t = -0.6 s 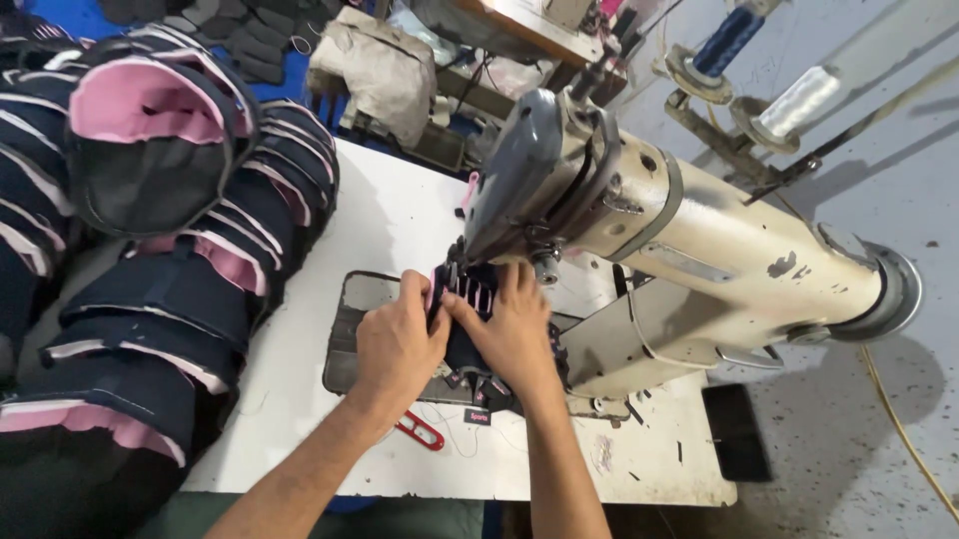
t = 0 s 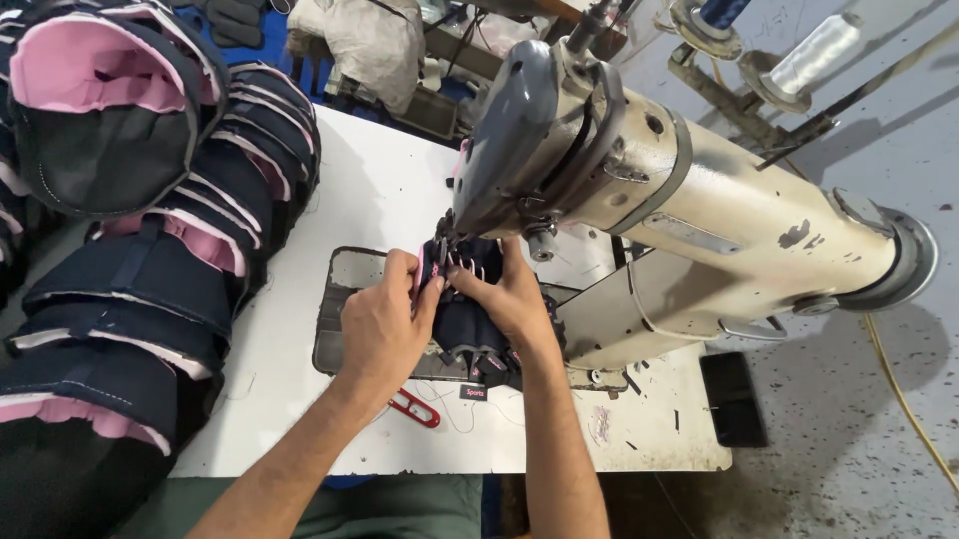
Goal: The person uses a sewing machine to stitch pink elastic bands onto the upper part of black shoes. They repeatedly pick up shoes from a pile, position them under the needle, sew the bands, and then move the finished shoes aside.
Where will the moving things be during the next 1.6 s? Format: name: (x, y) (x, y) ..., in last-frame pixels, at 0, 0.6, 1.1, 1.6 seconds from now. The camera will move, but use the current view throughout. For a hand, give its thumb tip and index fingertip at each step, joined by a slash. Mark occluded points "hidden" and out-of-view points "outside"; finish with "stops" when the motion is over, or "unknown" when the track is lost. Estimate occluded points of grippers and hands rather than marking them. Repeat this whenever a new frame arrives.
right hand: (449, 273)/(480, 225) (453, 263)/(472, 235) (455, 258)/(466, 239) (459, 254)/(463, 233)

